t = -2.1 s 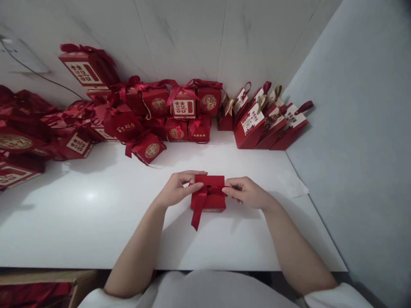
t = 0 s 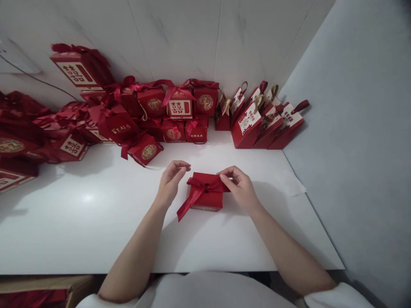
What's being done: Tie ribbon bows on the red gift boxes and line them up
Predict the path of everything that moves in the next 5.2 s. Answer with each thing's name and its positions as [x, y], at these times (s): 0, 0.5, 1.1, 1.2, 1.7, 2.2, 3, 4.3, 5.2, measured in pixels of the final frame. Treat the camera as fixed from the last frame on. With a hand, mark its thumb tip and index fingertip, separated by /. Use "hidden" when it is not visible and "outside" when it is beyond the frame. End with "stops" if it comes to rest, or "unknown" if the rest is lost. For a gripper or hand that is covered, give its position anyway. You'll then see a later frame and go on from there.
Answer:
left hand: [187, 169]/[189, 168] [191, 183]/[198, 172] [191, 186]/[194, 183] [191, 186]/[191, 184] [198, 190]/[195, 192] [195, 179]/[184, 189] [202, 191]/[195, 182] [204, 191]/[201, 190] [203, 201]/[202, 169]
right hand: [221, 175]/[222, 177] [225, 176]/[224, 172] [199, 225]/[190, 221] [203, 220]/[198, 222] [211, 215]/[209, 219] [217, 211]/[217, 217] [225, 178]/[222, 176] [200, 221]/[200, 227] [215, 192]/[210, 177]

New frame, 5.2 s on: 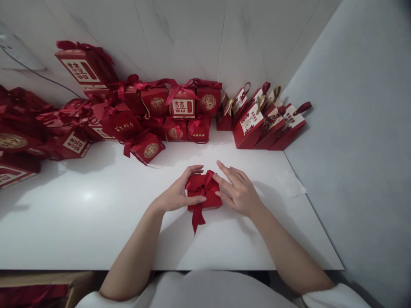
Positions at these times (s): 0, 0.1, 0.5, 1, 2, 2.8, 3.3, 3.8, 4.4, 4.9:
red gift box with gold emblem and ribbon bow: [204, 192] [204, 192] [205, 193] [204, 194] [204, 192] [208, 191] [209, 184] [205, 178] [205, 167] [203, 166]
left hand: [205, 199]/[204, 168] [205, 199]/[204, 168] [196, 181]/[196, 176] [205, 188]/[203, 174] [207, 189]/[204, 178] [194, 214]/[201, 171] [196, 202]/[199, 164] [196, 199]/[196, 161] [190, 167]/[195, 162] [187, 166]/[196, 162]
right hand: [217, 190]/[212, 176] [217, 190]/[212, 177] [219, 190]/[213, 182] [216, 206]/[212, 194] [230, 205]/[230, 205] [215, 205]/[212, 171] [213, 200]/[217, 164] unknown

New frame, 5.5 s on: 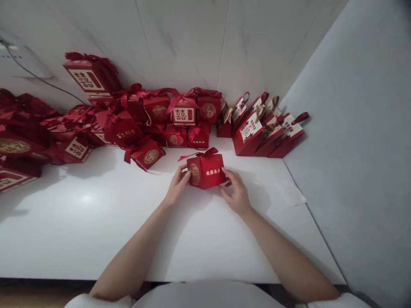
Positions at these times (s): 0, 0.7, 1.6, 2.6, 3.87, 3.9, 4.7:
red gift box with gold emblem and ribbon bow: [205, 170] [201, 179] [208, 174] [210, 172] [211, 168] [210, 168] [207, 172]
left hand: [188, 170]/[191, 165] [185, 173]/[194, 171] [193, 178]/[200, 165] [195, 178]/[199, 164] [193, 176]/[193, 163] [194, 177]/[193, 162] [194, 179]/[201, 169]
right hand: [220, 186]/[223, 169] [209, 195]/[215, 172] [216, 188]/[219, 171] [218, 184]/[221, 169] [221, 184]/[231, 165] [221, 185]/[230, 165] [217, 190]/[223, 166]

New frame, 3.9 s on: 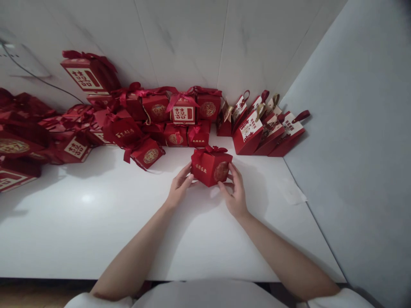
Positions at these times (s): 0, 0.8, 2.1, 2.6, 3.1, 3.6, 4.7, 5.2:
left hand: [194, 176]/[193, 162] [195, 178]/[201, 168] [198, 177]/[195, 166] stops
right hand: [221, 184]/[231, 165] [217, 189]/[223, 165] stops

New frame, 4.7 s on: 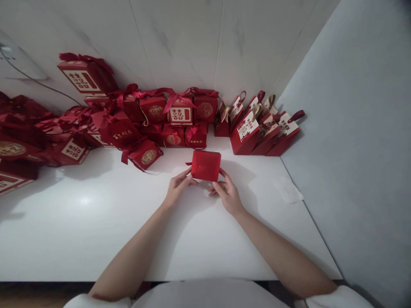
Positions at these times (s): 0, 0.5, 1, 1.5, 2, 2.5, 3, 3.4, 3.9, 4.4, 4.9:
red gift box with gold emblem and ribbon bow: [206, 166] [206, 166] [203, 167] [201, 170] [196, 172] [201, 170] [201, 174] [200, 177] [200, 174] [203, 176] [205, 177]
left hand: [192, 175]/[194, 167] [192, 176]/[194, 167] [183, 170]/[195, 177] [173, 166]/[195, 175] [180, 169]/[199, 173] [191, 181]/[207, 187] [193, 191]/[205, 190] [196, 199]/[205, 197] [201, 192]/[196, 171] [199, 191]/[185, 160] [200, 192]/[187, 161]
right hand: [214, 182]/[218, 167] [214, 182]/[218, 168] [217, 182]/[218, 167] [208, 201]/[202, 189] [205, 204]/[201, 190] [211, 192]/[219, 171] [212, 191]/[221, 174] [212, 192]/[220, 175] [211, 191]/[217, 171] [213, 192]/[211, 174] [221, 186]/[213, 171]

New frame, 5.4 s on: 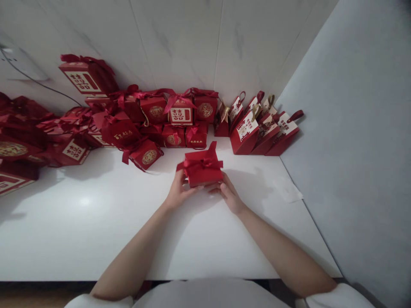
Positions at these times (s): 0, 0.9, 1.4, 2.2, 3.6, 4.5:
left hand: [200, 188]/[191, 163] [193, 176]/[189, 161] [183, 169]/[195, 174] [183, 168]/[199, 174] [188, 171]/[189, 162] [180, 170]/[183, 160]
right hand: [220, 184]/[215, 170] [218, 185]/[218, 181] [212, 189]/[214, 170] [212, 192]/[217, 170] [215, 189]/[221, 168] [213, 192]/[210, 177]

